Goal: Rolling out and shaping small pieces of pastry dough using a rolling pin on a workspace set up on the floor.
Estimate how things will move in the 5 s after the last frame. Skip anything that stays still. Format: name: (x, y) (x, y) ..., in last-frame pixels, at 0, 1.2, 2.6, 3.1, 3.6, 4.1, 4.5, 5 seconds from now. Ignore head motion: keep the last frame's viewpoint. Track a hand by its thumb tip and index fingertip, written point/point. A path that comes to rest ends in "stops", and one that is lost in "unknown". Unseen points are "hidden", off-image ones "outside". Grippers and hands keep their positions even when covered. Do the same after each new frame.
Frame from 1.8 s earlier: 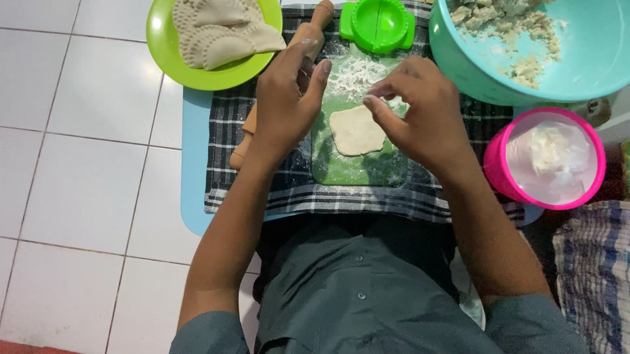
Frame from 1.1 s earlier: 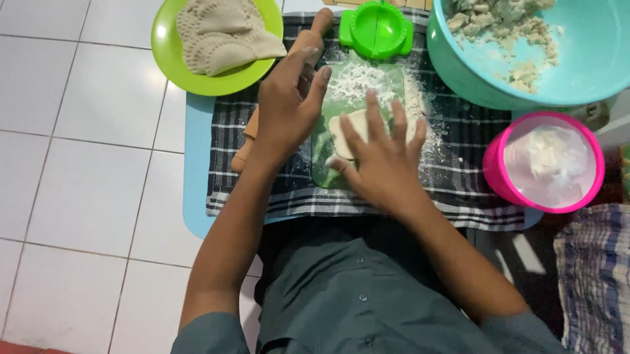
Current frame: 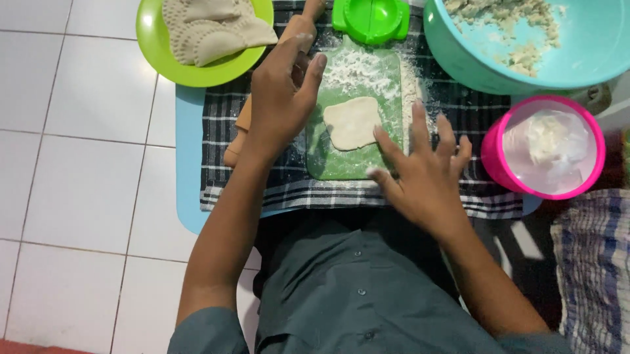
wooden rolling pin: (274, 79) (304, 71) (372, 129) (371, 109) (364, 98) (367, 109) (374, 141) (378, 145)
left hand: (321, 60)/(312, 39) (300, 119)/(287, 74) (356, 109)/(339, 63) (359, 74)/(337, 27) (358, 59)/(334, 10) (354, 76)/(334, 25) (362, 169)/(341, 110) (371, 179)/(351, 120)
right hand: (368, 169)/(379, 128) (371, 159)/(376, 125) (393, 127)/(397, 94) (391, 99)/(399, 53) (390, 84)/(392, 34) (386, 92)/(390, 45) (390, 169)/(394, 113) (396, 177)/(395, 128)

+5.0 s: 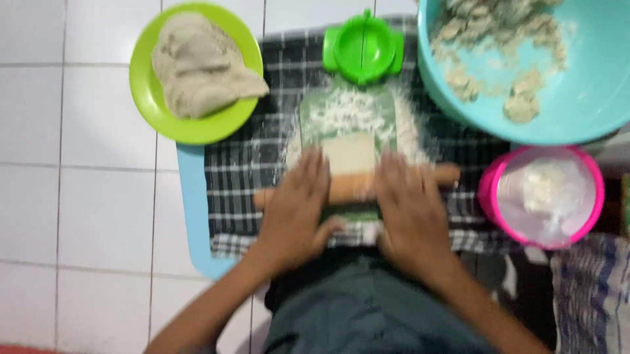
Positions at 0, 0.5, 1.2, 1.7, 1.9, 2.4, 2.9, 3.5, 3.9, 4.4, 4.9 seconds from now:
wooden rolling pin: (356, 187) (353, 185) (350, 183) (349, 175) (345, 145) (343, 168) (350, 180) (271, 128) (269, 131) (269, 131) (264, 142)
flat piece of pastry dough: (349, 164) (349, 164) (349, 164) (349, 164) (349, 164) (349, 164) (349, 164) (349, 164) (349, 164) (337, 175) (334, 182)
left hand: (349, 224)/(329, 158) (343, 228)/(321, 149) (340, 203)/(322, 142) (336, 188)/(318, 128) (331, 123)/(307, 68) (334, 168)/(315, 112) (340, 208)/(330, 151) (273, 169)/(246, 151) (274, 169)/(247, 155) (274, 167)/(242, 151) (322, 157)/(323, 133)
right hand: (376, 216)/(374, 166) (356, 229)/(366, 161) (355, 218)/(366, 153) (350, 206)/(363, 146) (360, 141)/(363, 87) (361, 173)/(353, 125) (364, 216)/(362, 155) (366, 149)/(372, 128) (362, 145)/(368, 128) (358, 148)/(365, 133) (358, 149)/(357, 140)

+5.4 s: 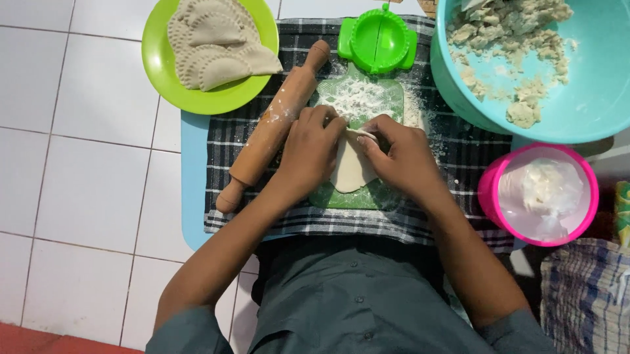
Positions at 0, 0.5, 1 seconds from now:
right hand: (368, 140)/(363, 133) (372, 142)/(366, 137) (382, 146)/(372, 139)

